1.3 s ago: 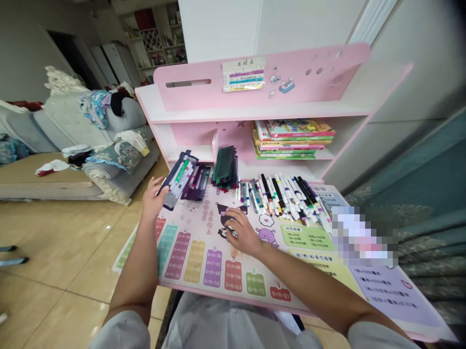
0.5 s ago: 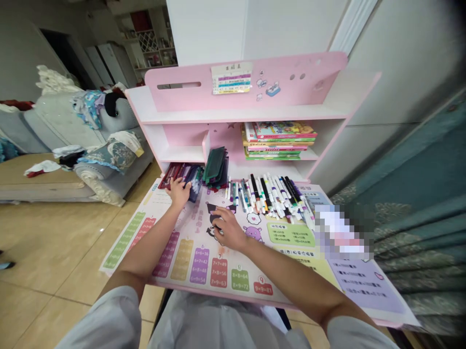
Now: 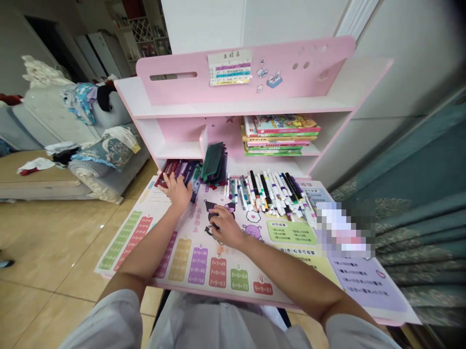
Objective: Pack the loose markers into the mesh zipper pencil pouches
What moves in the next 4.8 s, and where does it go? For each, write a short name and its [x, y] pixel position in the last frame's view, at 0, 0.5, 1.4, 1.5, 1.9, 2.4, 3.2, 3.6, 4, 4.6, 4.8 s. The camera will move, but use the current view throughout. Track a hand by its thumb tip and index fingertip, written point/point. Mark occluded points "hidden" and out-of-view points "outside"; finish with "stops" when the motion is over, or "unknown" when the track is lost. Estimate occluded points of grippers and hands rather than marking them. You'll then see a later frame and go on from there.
green mesh zipper pouch: [213, 162] [213, 161] [233, 192] [237, 207] [232, 214] [236, 223] [237, 229] [235, 227] [226, 225] stops
left hand: [189, 183]/[185, 179] [212, 171]/[204, 177] [210, 207]/[204, 212] [209, 213]/[206, 218] [210, 218]/[204, 224] [210, 221]/[208, 226] [212, 224]/[208, 229] stops
right hand: [214, 226]/[211, 226] [214, 226]/[211, 226] [207, 250]/[204, 253] [206, 254]/[203, 257] [217, 221]/[219, 220] [221, 225]/[222, 231] [214, 224]/[214, 227] [218, 224]/[219, 227] [220, 223]/[222, 227] [222, 221]/[225, 227] [223, 221]/[226, 227]

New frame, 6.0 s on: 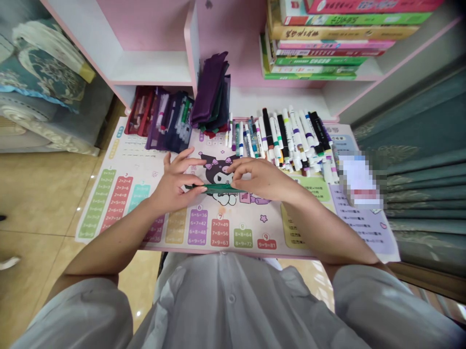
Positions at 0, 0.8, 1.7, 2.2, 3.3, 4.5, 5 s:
green mesh zipper pouch: [226, 189] [227, 187] [225, 185] [224, 184] [222, 182] [223, 179] [224, 178]
left hand: [206, 187]/[200, 191] [205, 185]/[200, 190] [201, 182]/[195, 186] [199, 183]/[194, 186] [195, 180]/[189, 184] [192, 180]/[184, 184] [190, 180]/[184, 184]
right hand: [233, 182]/[238, 189] [241, 181]/[244, 188] [247, 180]/[251, 186] [250, 179]/[252, 186] [260, 175]/[264, 182] [267, 172]/[274, 173] unknown

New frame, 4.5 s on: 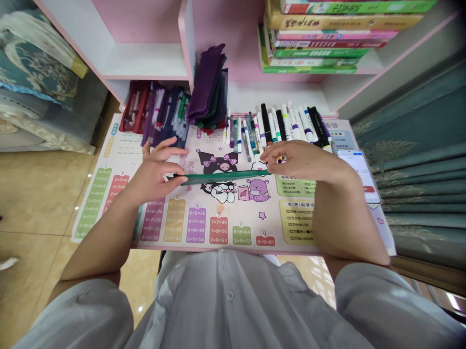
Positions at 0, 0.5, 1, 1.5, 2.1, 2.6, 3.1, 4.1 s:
green mesh zipper pouch: [221, 176] [222, 175] [221, 179] [210, 161] [212, 181] stops
white marker with dark cap: hidden hidden hidden hidden [250, 148] [247, 143] [245, 140] [209, 172]
left hand: [189, 177]/[182, 181] [187, 177]/[181, 182] [183, 187]/[176, 191] [196, 191]/[190, 198] [203, 177]/[195, 186] [200, 174]/[197, 184] stops

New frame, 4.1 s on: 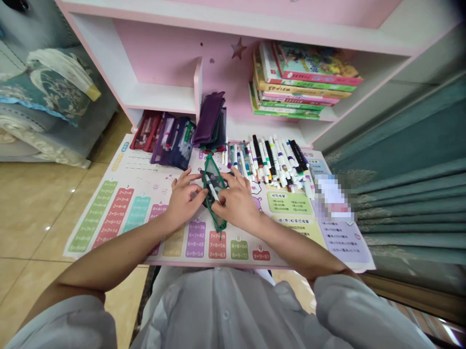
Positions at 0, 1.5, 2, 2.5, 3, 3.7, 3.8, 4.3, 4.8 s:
white marker with dark cap: [212, 188] [211, 202] [211, 202] hidden hidden hidden hidden hidden hidden
teal pen: [240, 160] [240, 163] [232, 171] [212, 192] hidden hidden hidden hidden hidden
white marker with blue band: [234, 156] [234, 156] [234, 156] [234, 156] [234, 156] [237, 159] [237, 159] [238, 157] [218, 184]
right hand: [218, 201]/[221, 207] [239, 173]/[240, 174] [230, 185]/[235, 192] [214, 203]/[219, 207] [223, 179]/[225, 185] [236, 172]/[239, 170] [236, 172]/[239, 169] [237, 170]/[238, 174] [224, 202]/[230, 210]

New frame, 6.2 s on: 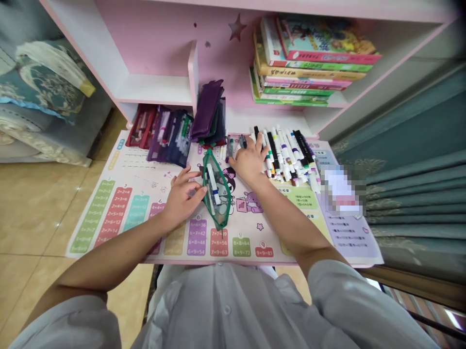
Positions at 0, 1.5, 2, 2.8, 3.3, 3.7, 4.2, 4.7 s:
gray-green pen: [231, 149] [212, 181] hidden hidden hidden hidden hidden hidden
purple pen: [227, 149] [227, 149] [229, 148] [233, 148] [220, 177] [213, 181] [211, 184] [211, 184]
right hand: [231, 157]/[235, 156] [210, 193]/[214, 189] [231, 153]/[233, 155] [230, 158]/[235, 156] [223, 191]/[227, 191] [213, 195]/[216, 189] [227, 154]/[230, 157] [224, 154]/[231, 150]

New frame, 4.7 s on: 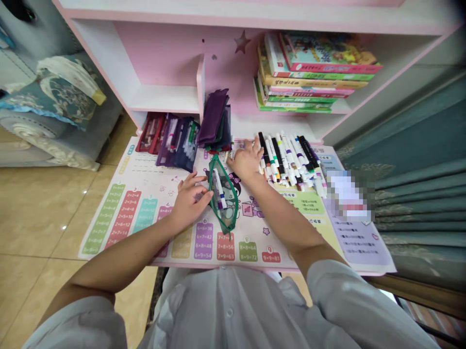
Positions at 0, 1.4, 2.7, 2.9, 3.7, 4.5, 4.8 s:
white marker with purple band: [229, 158] [222, 186] [224, 192] stops
slim white marker: [228, 157] [228, 157] [234, 159] [236, 156] [222, 183] [226, 192] [226, 192]
right hand: [230, 159]/[236, 155] [221, 196]/[225, 186] [231, 166]/[238, 160] [233, 166]/[240, 159] [222, 198]/[225, 189] [246, 167]/[250, 160] [244, 169]/[248, 163]

